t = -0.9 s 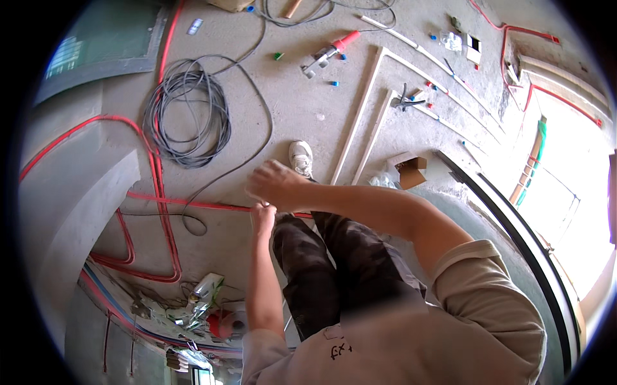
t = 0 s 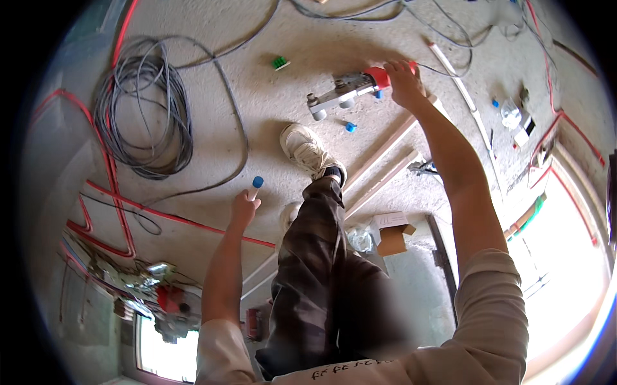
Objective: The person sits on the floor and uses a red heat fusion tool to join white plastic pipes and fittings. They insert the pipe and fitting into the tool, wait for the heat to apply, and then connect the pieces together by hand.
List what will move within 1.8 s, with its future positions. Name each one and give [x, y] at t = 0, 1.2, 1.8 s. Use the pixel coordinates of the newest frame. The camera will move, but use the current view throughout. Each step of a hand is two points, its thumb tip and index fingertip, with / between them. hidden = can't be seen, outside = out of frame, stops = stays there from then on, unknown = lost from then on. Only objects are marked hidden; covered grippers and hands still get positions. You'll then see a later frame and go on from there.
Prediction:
red heat fusion tool: [361, 85] [304, 116] [304, 116]
white plastic pipe with blue end cap: [253, 193] [261, 170] [256, 202]
left hand: [258, 200]/[251, 198] [264, 174]/[258, 175] [268, 180]/[258, 177]
right hand: [395, 82]/[385, 66] [366, 65]/[366, 64] [470, 150]/[471, 152]

